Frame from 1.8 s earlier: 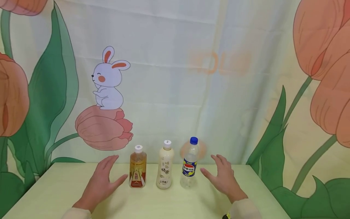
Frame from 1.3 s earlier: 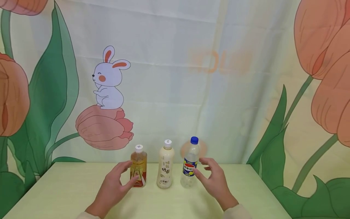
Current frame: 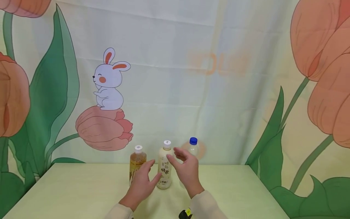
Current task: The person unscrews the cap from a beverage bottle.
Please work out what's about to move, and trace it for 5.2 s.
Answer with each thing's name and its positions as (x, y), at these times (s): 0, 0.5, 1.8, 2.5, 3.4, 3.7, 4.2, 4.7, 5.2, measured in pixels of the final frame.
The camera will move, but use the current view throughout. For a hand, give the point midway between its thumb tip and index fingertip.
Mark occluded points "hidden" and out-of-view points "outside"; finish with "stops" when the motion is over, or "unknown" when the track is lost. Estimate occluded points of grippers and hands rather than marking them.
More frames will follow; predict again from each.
cream milk tea bottle: (165, 166) (165, 166) (164, 166) (165, 166) (164, 166) (164, 167) (165, 170) (164, 176) (164, 185)
white milk tea bottle cap: (167, 144) (167, 144) (167, 143) (167, 143) (167, 143) (167, 144) (167, 145) (167, 149) (168, 155)
left hand: (156, 160) (158, 158) (163, 158) (163, 159) (163, 159) (163, 159) (165, 161) (164, 167) (165, 174)
right hand: (167, 147) (164, 139) (161, 139) (161, 139) (161, 139) (161, 140) (161, 142) (161, 147) (162, 152)

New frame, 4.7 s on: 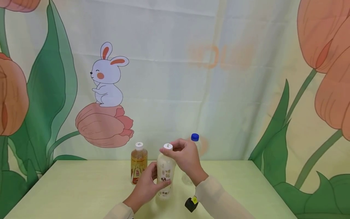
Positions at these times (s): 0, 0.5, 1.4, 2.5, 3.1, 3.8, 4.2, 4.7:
cream milk tea bottle: (165, 173) (166, 183) (166, 191) (165, 191) (164, 185) (166, 192) (164, 187) (164, 188)
white milk tea bottle cap: (168, 147) (169, 152) (170, 160) (168, 160) (168, 155) (169, 162) (168, 157) (168, 159)
left hand: (165, 164) (166, 171) (167, 179) (165, 181) (165, 174) (166, 181) (164, 175) (164, 178)
right hand: (162, 145) (162, 150) (162, 156) (161, 158) (159, 152) (161, 158) stops

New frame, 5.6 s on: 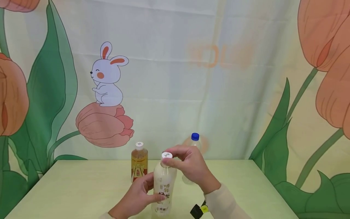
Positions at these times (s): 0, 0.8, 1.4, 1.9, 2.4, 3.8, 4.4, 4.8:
left hand: (164, 176) (165, 175) (165, 176) (165, 175) (164, 175) (164, 175) (165, 171) (165, 169)
right hand: (160, 153) (160, 152) (161, 151) (161, 148) (160, 149) (159, 147) (160, 148) (161, 145)

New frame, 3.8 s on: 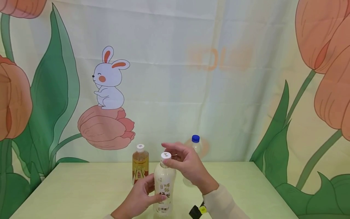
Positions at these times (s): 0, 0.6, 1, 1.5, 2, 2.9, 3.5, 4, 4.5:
cream milk tea bottle: (164, 186) (165, 183) (166, 182) (166, 174) (166, 166) (166, 164) stops
white milk tea bottle cap: (166, 156) (167, 155) (169, 151) (171, 159) (167, 183) (163, 210) stops
left hand: (165, 176) (165, 173) (166, 171) (166, 165) (165, 160) (164, 155) (163, 155) (164, 154) (161, 156)
right hand: (160, 148) (161, 150) (162, 147) (164, 153) (163, 175) (160, 199) (160, 201) (160, 201) (161, 193)

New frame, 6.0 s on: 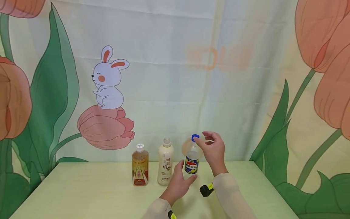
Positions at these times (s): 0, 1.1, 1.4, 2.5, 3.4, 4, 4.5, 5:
clear Pepsi bottle: (192, 162) (192, 161) (192, 162) (174, 181) (167, 184) (167, 182) (167, 184) (168, 184)
blue bottle cap: (195, 137) (196, 137) (194, 137) (178, 149) (171, 151) (169, 148) (169, 152) (172, 150)
left hand: (184, 160) (187, 156) (187, 157) (174, 171) (168, 174) stops
right hand: (193, 132) (187, 133) (184, 133) (170, 146) (164, 147) stops

